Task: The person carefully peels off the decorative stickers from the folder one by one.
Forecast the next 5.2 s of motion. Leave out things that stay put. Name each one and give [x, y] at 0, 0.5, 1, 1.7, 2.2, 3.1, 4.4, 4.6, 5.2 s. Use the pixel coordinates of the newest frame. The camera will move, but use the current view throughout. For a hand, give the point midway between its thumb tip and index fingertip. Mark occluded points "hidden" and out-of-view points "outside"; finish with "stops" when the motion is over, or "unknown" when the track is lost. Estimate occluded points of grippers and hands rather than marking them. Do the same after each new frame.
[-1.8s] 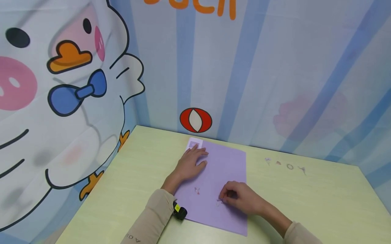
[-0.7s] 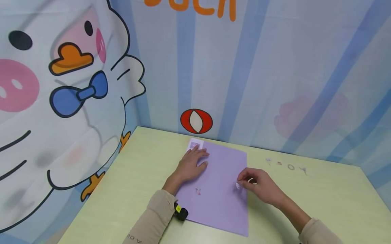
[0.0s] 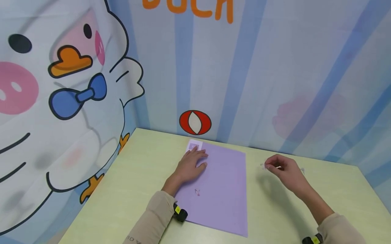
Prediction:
small purple flower sticker: [263, 165] [287, 162] [301, 164] [317, 172] [316, 173] stops
right hand: [259, 162] [281, 158] [293, 160] [311, 168] [311, 169] [313, 170] [277, 156] [259, 154] [234, 158]

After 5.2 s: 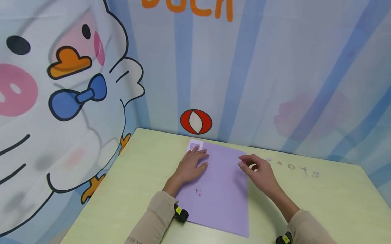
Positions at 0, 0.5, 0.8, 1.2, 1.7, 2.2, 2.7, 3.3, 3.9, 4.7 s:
small pink flower sticker: [198, 192] [198, 192] [198, 192] [198, 192] [198, 193] [199, 192] [200, 192] [222, 170] [242, 167] [270, 161]
right hand: [235, 158] [211, 172] [200, 181] [198, 187] [197, 187] [199, 185] [202, 184] [220, 165] [239, 162] [266, 158]

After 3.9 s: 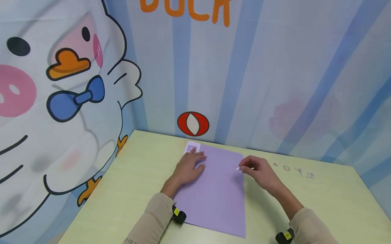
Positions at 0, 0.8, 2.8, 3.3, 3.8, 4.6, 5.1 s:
small pink flower sticker: [238, 168] [266, 163] [266, 174] stops
left hand: [203, 158] [203, 158] [203, 158] [203, 158] [203, 159] [195, 146] [185, 153]
right hand: [236, 164] [262, 159] [263, 166] [264, 165] [265, 163] [241, 164] [210, 176]

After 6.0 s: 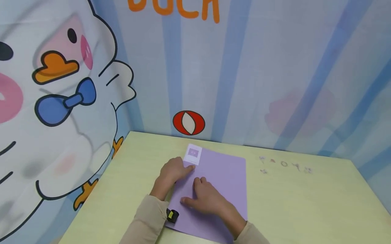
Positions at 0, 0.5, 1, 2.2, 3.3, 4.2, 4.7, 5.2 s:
purple folder: [210, 190] [210, 191] [212, 190] [205, 151] [203, 132] [230, 124] [228, 131] [216, 143]
pale pink and green flower sticker: hidden hidden hidden hidden hidden [229, 102] [237, 97] [227, 109]
left hand: [189, 166] [189, 163] [190, 162] [193, 147] [214, 165] [188, 127] [181, 129] [181, 135]
right hand: [189, 190] [187, 191] [186, 188] [195, 178] [204, 175] [263, 150] [269, 141] [249, 138]

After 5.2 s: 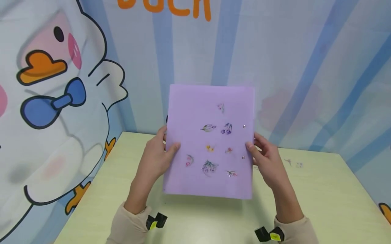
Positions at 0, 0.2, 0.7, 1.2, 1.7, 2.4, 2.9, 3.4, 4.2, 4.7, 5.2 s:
purple folder: [210, 141] [207, 152] [203, 169] [204, 177] [204, 178] [204, 179] [205, 179] [206, 177] [205, 185] stops
pale pink and green flower sticker: [221, 108] [215, 120] [211, 141] [211, 151] [212, 153] [212, 153] [213, 152] [213, 152] [215, 159] stops
left hand: [175, 135] [177, 141] [176, 157] [179, 165] [179, 166] [179, 166] [194, 157] [204, 154] [211, 160] [210, 160] unknown
right hand: [242, 136] [236, 143] [229, 161] [230, 167] [230, 170] [231, 171] [225, 161] [218, 154] [214, 156] stops

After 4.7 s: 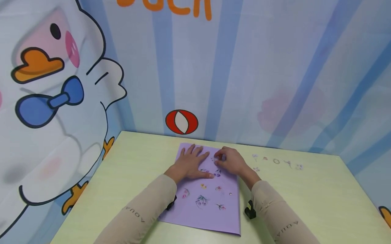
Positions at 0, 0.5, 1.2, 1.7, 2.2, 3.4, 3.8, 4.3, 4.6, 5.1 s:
pale pink and green flower sticker: [214, 160] [214, 160] [216, 162] [207, 164] [206, 169] [262, 162] [269, 169] [268, 169] [267, 170] hidden
right hand: [213, 157] [213, 157] [214, 157] [206, 162] [206, 165] [260, 159] [265, 166] [265, 165] [265, 165] [250, 160]

